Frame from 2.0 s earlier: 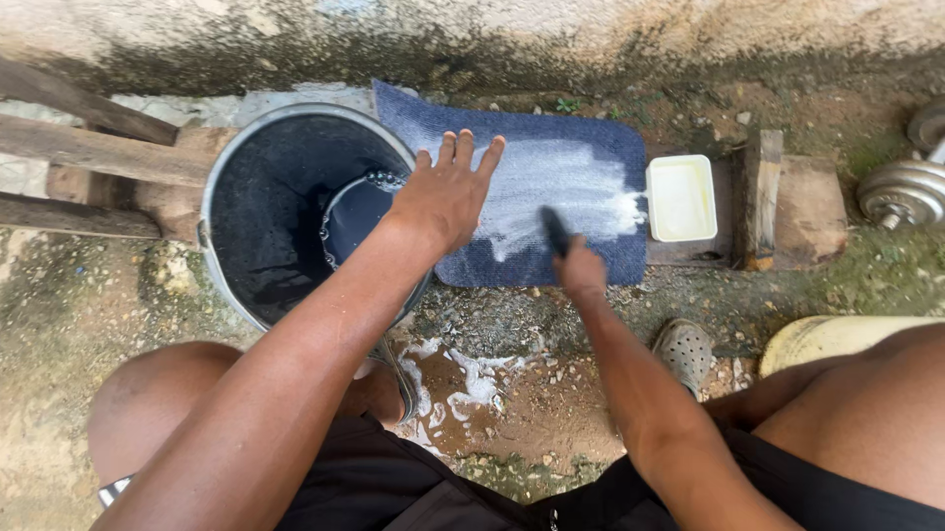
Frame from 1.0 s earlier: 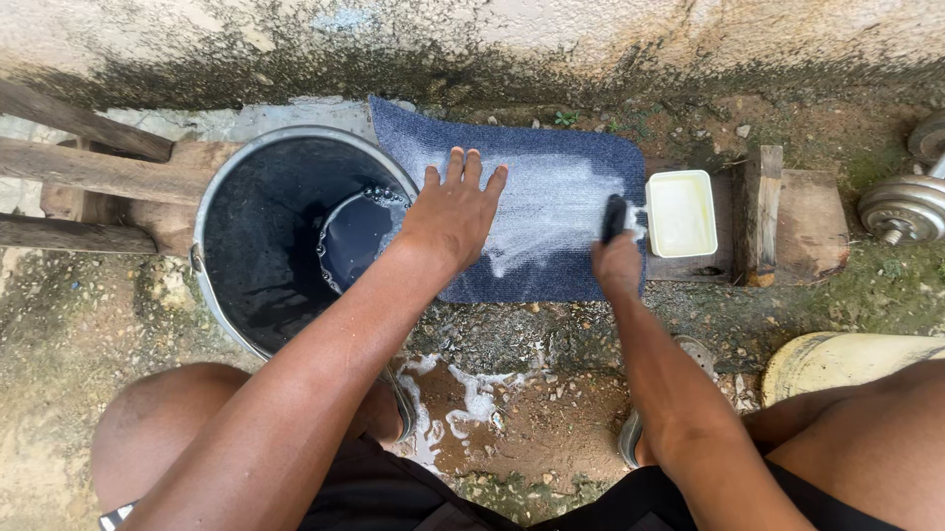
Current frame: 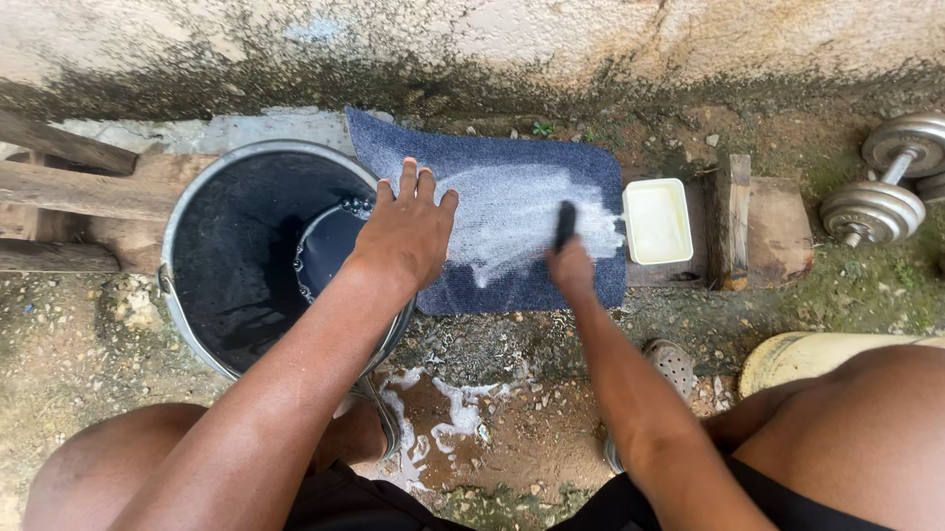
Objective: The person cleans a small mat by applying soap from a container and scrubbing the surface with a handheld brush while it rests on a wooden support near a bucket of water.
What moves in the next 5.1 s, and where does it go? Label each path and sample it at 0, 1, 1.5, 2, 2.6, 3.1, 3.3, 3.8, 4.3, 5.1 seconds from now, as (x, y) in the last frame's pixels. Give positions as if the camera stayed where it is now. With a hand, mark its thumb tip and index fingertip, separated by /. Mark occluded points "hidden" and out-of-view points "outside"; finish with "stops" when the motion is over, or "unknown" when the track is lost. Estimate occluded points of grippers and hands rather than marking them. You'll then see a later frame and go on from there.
black scrub brush: (564, 227) (531, 220) (545, 211) (563, 216) (549, 249) (533, 252) (494, 278) (485, 257) (477, 239) (489, 188)
left hand: (430, 240)/(447, 187) (444, 238)/(451, 192) (416, 234)/(432, 191) (437, 247)/(438, 193) (424, 256)/(451, 213) (442, 257)/(456, 201) (434, 236)/(457, 192) (435, 226)/(458, 181) (437, 228)/(456, 180) (415, 227)/(426, 170)
right hand: (543, 244)/(569, 237) (525, 242)/(548, 205) (528, 233)/(565, 194) (547, 239)/(570, 197) (545, 276)/(557, 226) (534, 284)/(543, 241) (516, 304)/(495, 267) (503, 283)/(483, 243) (480, 259)/(477, 207) (478, 207)/(497, 160)

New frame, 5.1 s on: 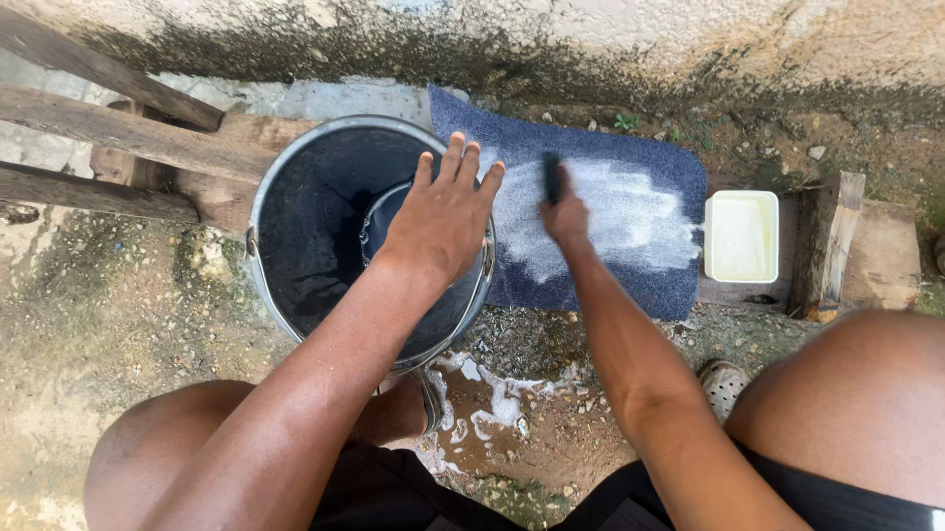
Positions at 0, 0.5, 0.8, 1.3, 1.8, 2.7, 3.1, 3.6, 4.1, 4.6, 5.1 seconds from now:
black scrub brush: (552, 180) (594, 197) (652, 222) (748, 226) (730, 228) (682, 179) (624, 215) (655, 213) (665, 196) (591, 165) (631, 205)
left hand: (476, 221)/(496, 161) (485, 215)/(515, 165) (510, 231)/(561, 184) (589, 288)/(646, 217) (604, 298)/(672, 235) (554, 235)/(593, 157) (535, 218)/(585, 160) (520, 221)/(569, 167) (496, 217)/(532, 159) (491, 196)/(517, 138) (491, 198)/(522, 140)
right hand: (537, 198)/(566, 150) (575, 214)/(607, 166) (632, 242)/(678, 194) (720, 237)/(770, 225) (705, 241)/(736, 236) (690, 166)/(697, 188) (619, 226)/(644, 199) (634, 231)/(679, 195) (657, 212)/(696, 179) (591, 182)/(608, 145) (623, 228)/(656, 196)

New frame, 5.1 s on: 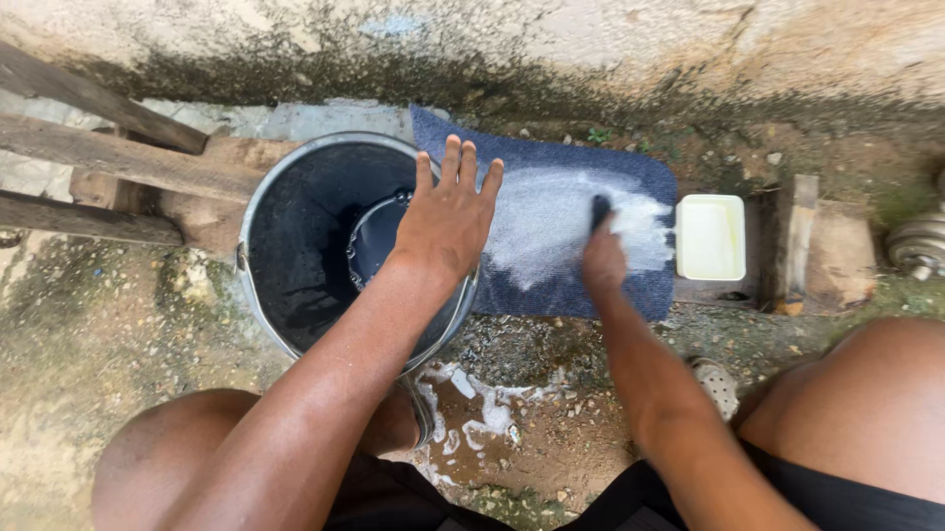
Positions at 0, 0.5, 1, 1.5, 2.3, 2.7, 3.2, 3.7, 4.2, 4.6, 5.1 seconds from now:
black scrub brush: (600, 215) (575, 237) (602, 241) (626, 232) (531, 270) (578, 242) (600, 228) (635, 219) (601, 216) (558, 238) (609, 226)
left hand: (469, 210)/(494, 156) (499, 231)/(535, 183) (507, 230)/(538, 187) (488, 224)/(513, 185) (486, 226)/(511, 186) (478, 230)/(494, 178) (467, 236)/(491, 180) (466, 221)/(495, 176) (476, 224)/(504, 178) (490, 232)/(518, 187) (485, 222)/(514, 171)
right hand: (594, 237)/(621, 206) (584, 245)/(597, 216) (592, 242)/(619, 224) (615, 243)/(633, 206) (544, 293)/(555, 245) (557, 260)/(588, 235) (585, 244)/(623, 213) (605, 236)/(652, 202) (587, 238)/(621, 188) (543, 260)/(573, 211) (588, 242)/(637, 206)

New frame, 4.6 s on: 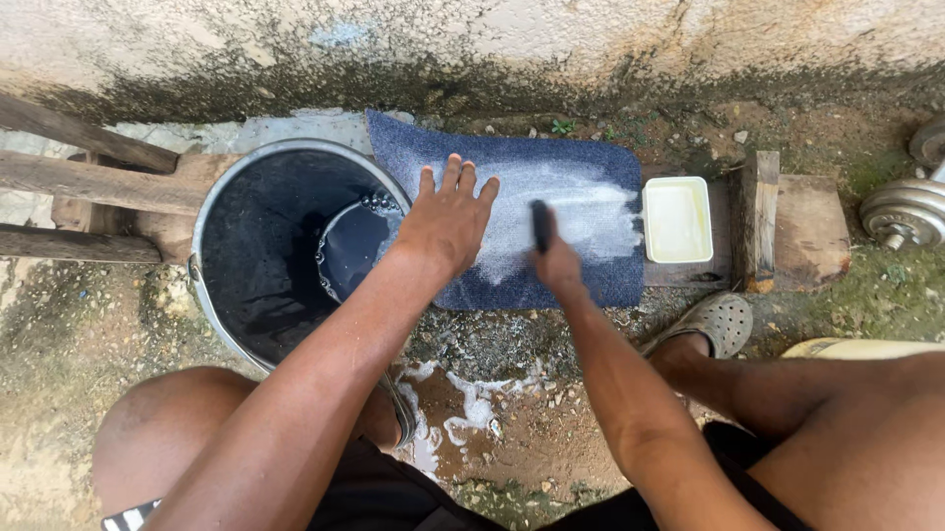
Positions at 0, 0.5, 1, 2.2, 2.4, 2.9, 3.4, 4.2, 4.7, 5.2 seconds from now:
black scrub brush: (540, 227) (585, 209) (602, 191) (568, 167) (546, 199) (498, 270) (513, 249) (543, 217) (519, 237) (538, 231)
left hand: (464, 221)/(489, 176) (457, 212)/(482, 160) (430, 204)/(453, 157) (447, 215)/(469, 161) (469, 206)/(481, 161) (467, 219)/(493, 162) (463, 215)/(492, 159) (473, 206)/(497, 150) (505, 248)/(519, 178) (558, 266)/(607, 196)
right hand: (526, 250)/(553, 199) (570, 229)/(616, 191) (580, 220)/(604, 185) (553, 195)/(575, 152) (471, 258)/(467, 227) (509, 295)/(503, 243) (513, 268)/(527, 217) (544, 241)/(574, 208) (517, 256)/(525, 212) (652, 227)/(690, 235)

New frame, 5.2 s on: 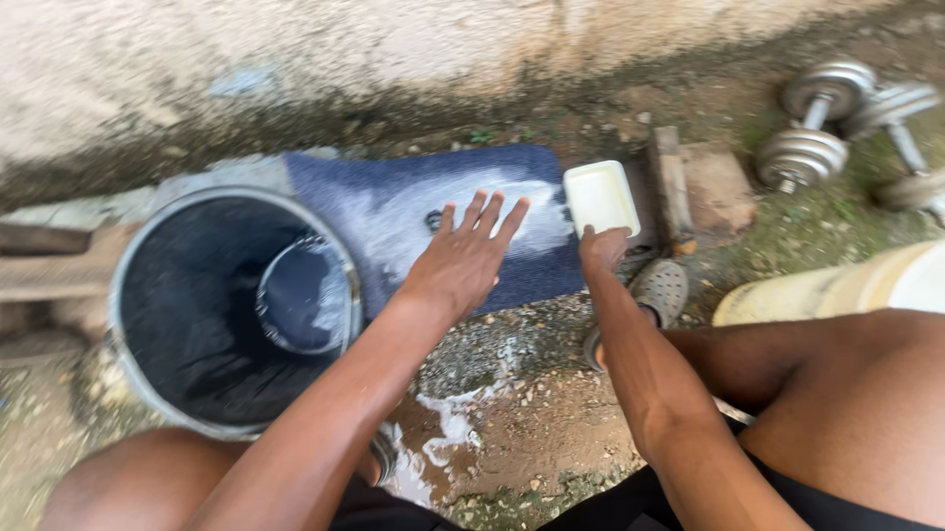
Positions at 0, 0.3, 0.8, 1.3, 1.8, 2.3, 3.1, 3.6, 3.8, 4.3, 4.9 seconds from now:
black scrub brush: (439, 221) (439, 221) (439, 221) (439, 221) (439, 221) (439, 221) (443, 230) (445, 219) (412, 222) (445, 183) (379, 193)
white rectangular soap container: (601, 201) (607, 210) (592, 192) (493, 192) (441, 179) (601, 200) stops
left hand: (490, 273)/(522, 199) (516, 290)/(568, 213) (432, 243)/(439, 154) (363, 268)/(352, 177) (352, 266)/(340, 183) (481, 278)/(502, 196) (403, 258)/(400, 170) (369, 266)/(363, 183) (369, 263)/(360, 185) (371, 271)/(368, 191) (359, 257)/(371, 191)
right hand: (583, 219)/(618, 220) (596, 244)/(597, 244) (601, 214)/(615, 216) (526, 198)/(536, 199) (480, 181)/(491, 184) (612, 222)/(610, 224) (451, 269)/(460, 218) (485, 256)/(468, 227) (459, 247)/(435, 218) (474, 216)/(472, 175) (412, 214)/(412, 185)

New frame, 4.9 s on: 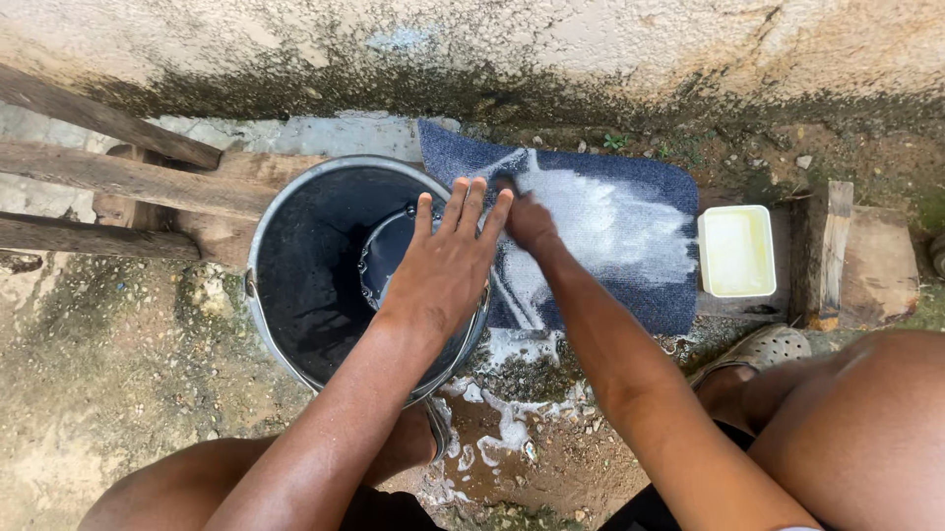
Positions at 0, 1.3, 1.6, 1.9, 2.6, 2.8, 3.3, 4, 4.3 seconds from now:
black scrub brush: (506, 190) (574, 247) (567, 233) (506, 279) (635, 274) (595, 272) (529, 275) (543, 270) (640, 238)
left hand: (473, 254)/(504, 189) (486, 254)/(522, 193) (485, 253)/(527, 194) (493, 264)/(533, 196) (530, 265)/(579, 218) (534, 267)/(585, 219) (513, 246)/(560, 185) (537, 240)/(580, 179) (539, 237)/(590, 178)
right hand: (509, 206)/(517, 176) (564, 270)/(578, 226) (557, 260)/(562, 210) (508, 285)/(503, 239) (613, 305)/(610, 255) (591, 303)/(589, 254) (537, 300)/(536, 248) (548, 284)/(560, 233) (607, 252)/(663, 224)

